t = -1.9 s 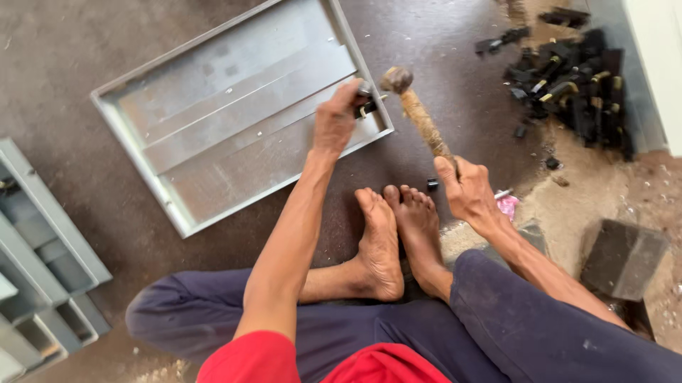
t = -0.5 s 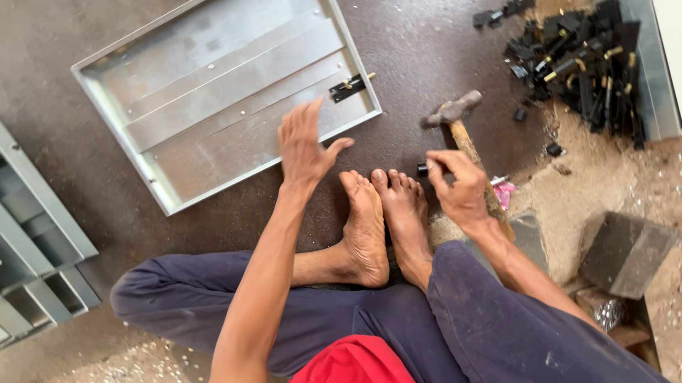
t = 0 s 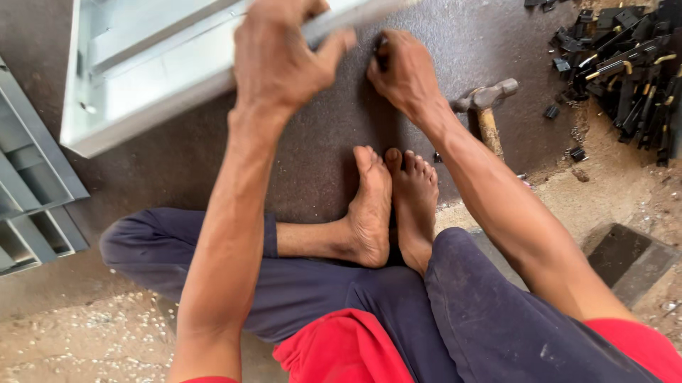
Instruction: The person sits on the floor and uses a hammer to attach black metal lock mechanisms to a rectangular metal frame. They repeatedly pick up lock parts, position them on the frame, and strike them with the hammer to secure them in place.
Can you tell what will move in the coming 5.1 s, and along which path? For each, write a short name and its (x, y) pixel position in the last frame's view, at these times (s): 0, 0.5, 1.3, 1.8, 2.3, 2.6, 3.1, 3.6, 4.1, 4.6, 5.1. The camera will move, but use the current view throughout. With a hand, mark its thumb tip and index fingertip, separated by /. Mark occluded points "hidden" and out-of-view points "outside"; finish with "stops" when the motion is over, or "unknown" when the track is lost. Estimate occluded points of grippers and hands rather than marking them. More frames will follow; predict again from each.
wooden-handled hammer: (488, 126) (488, 126) (416, 93) (430, 81) (441, 74) (516, 51) (618, 112) (471, 81) (471, 79) (447, 59) (449, 49)
bare steel tray frame: (181, 48) (244, 66) (231, 66) (230, 68) (209, 38) (209, 38) (209, 38) (209, 38) (209, 38) (215, 29) (229, 10)
black lock with brass bolt: (375, 38) (379, 25) (363, 33) (350, 31) (342, 19) (342, 19) (342, 19) (342, 19) (342, 19) (355, 68) (361, 78)
thick steel cylinder punch: (382, 51) (478, 158) (532, 16) stops
left hand: (343, 47)/(320, 33) (351, 98)/(339, 93) (351, 99)/(343, 94) (353, 100)/(346, 93) outside/(340, 1) (369, 24)/(342, 12) (369, 16)/outside (372, 9)/outside (348, 67)/(324, 88) (326, 81)/(309, 111) (343, 82)/(317, 108)
right hand: (371, 60)/(380, 34) (499, 177)/(518, 178) (433, 143)/(437, 158) (439, 144)/(442, 165) (437, 138)/(437, 153) (481, 133)/(469, 150) (515, 120)/(494, 133) (484, 137)/(498, 149) (485, 130)/(502, 111) (500, 72)/(492, 71) (494, 85)/(490, 62)

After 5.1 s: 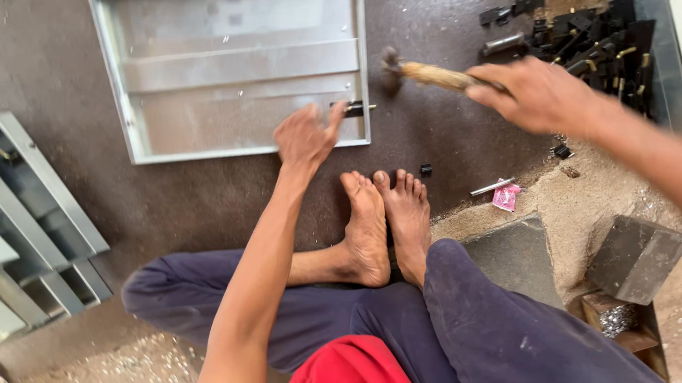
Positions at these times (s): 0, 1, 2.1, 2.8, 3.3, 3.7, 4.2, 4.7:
wooden-handled hammer: (432, 74) (470, 142) stops
bare steel tray frame: (234, 66) (280, 73) (228, 129) (232, 125) stops
black lock with brass bolt: (350, 109) hidden (131, 133) (133, 126) stops
black lock with brass bolt: hidden hidden hidden hidden hidden (301, 61) (315, 51) (318, 31)
left hand: (340, 113)/(319, 138) (5, 83)/outside (344, 168)/(333, 148) (520, 52)/(533, 42) unknown
right hand: (474, 101)/(469, 82) (399, 146)/(424, 121) unknown

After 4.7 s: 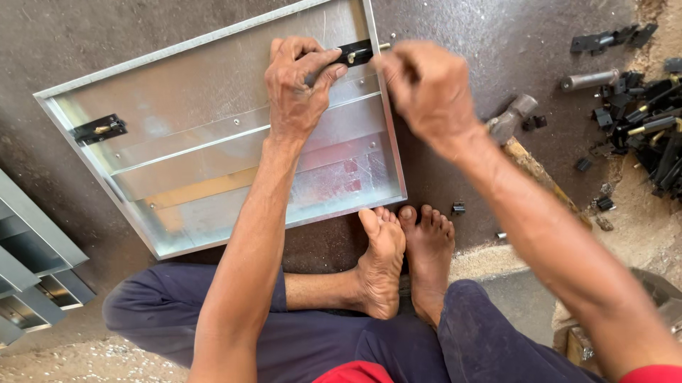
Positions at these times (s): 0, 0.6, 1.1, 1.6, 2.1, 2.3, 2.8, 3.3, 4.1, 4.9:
wooden-handled hammer: (524, 160) (524, 160) (494, 155) (414, 92) (482, 88) (597, 111) (577, 119) (476, 110) (488, 112) (473, 132)
black lock with brass bolt: (355, 53) (354, 48) (346, 76) (346, 73) (344, 78) (359, 69) stops
thick steel cylinder punch: (589, 80) (589, 80) (589, 80) (589, 80) (589, 80) (589, 80) (589, 80) (589, 80) (589, 80) (357, 23)
thin silver rod punch: (501, 235) (501, 235) (501, 235) (501, 235) (501, 235) (501, 235) (490, 168) (374, 11) outside (507, 76)
left hand: (347, 72)/(339, 54) (348, 66)/(342, 50) (360, 76)/(337, 61) (351, 68)/(339, 70) (352, 75)/(340, 62) (449, 159)/(449, 151) (486, 188)/(496, 162) (372, 32)/(372, 3) (368, 27)/(370, 21) (366, 28)/outside
right hand: (383, 64)/(395, 51) (391, 83)/(406, 74) (502, 195)/(516, 185) (437, 151)/(447, 162) (488, 147)/(481, 168) (585, 160)/(567, 184) (566, 189)/(551, 190) (500, 179)/(491, 186) (494, 170)/(493, 191) (485, 198)/(479, 202)

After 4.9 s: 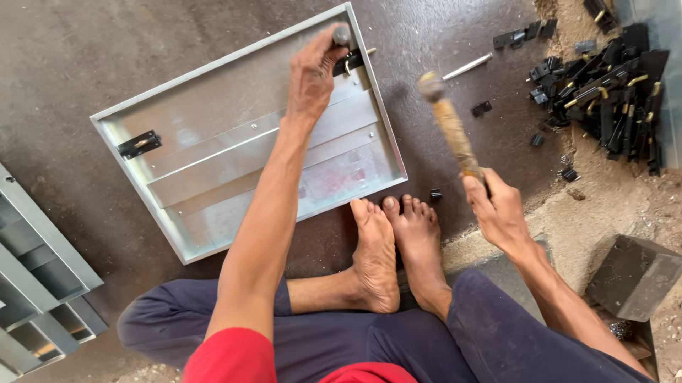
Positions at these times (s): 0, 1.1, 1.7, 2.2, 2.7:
wooden-handled hammer: (450, 128) (406, 82) (480, 204) stops
bare steel tray frame: (250, 136) (250, 136) (250, 136) (250, 136) (215, 141)
thick steel cylinder punch: (341, 37) (348, 48) (471, 154) stops
left hand: (345, 48)/(346, 21) (349, 48)/(353, 29) (359, 61)/(354, 55) (338, 232)/(321, 221) (266, 158)/(249, 167)
right hand: (470, 184)/(465, 190) (438, 140)/(433, 149) (533, 194)/(528, 191) (557, 143)/(559, 145) (355, 82)/(353, 75)

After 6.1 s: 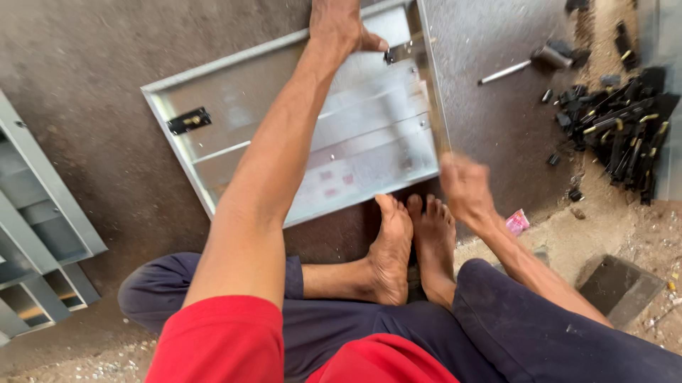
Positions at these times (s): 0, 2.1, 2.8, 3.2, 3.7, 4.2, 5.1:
wooden-handled hammer: (434, 106) (496, 174) stops
bare steel tray frame: (298, 122) outside outside hidden hidden hidden hidden
grey-painted tray frame: hidden outside outside (267, 71) (243, 106) stops
black lock with brass bolt: (189, 121) outside hidden hidden hidden hidden hidden
black lock with brass lever: hidden hidden hidden hidden (570, 170) (512, 188) (395, 147)
left hand: (387, 58)/outside outside (193, 205)/(191, 194) (364, 151)/(339, 132) (315, 206)/(302, 199) (507, 172)/(497, 156) (432, 153)/(437, 139)
right hand: (463, 160)/(456, 163) (193, 223)/(192, 210) (287, 38)/(282, 45) (478, 124)/(483, 113) (584, 142)/(591, 137) (504, 190)/(508, 178) (558, 142)/(565, 131)

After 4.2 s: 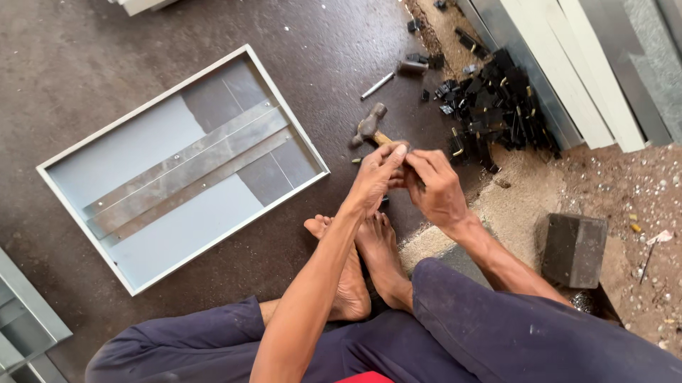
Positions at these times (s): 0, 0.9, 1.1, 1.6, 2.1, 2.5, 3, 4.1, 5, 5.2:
black lock with brass lever: (403, 162) (301, 161) (315, 160) stops
left hand: (402, 151)/(400, 142) (344, 157)/(342, 145) (431, 134)/(434, 121) (453, 137)/(457, 126) (470, 156)/(476, 144) (468, 144)/(485, 123) (488, 129)/(488, 127) (465, 138)/(472, 133) (438, 122)/(442, 115) (448, 107)/(447, 99)
right hand: (407, 166)/(407, 156) (465, 114)/(465, 104) (485, 92)/(487, 89) (503, 153)/(510, 141) (495, 173)/(500, 162) (499, 158)/(509, 149) (462, 189)/(474, 170) (471, 163)/(473, 156) (462, 129)/(467, 132) (474, 123)/(471, 131)

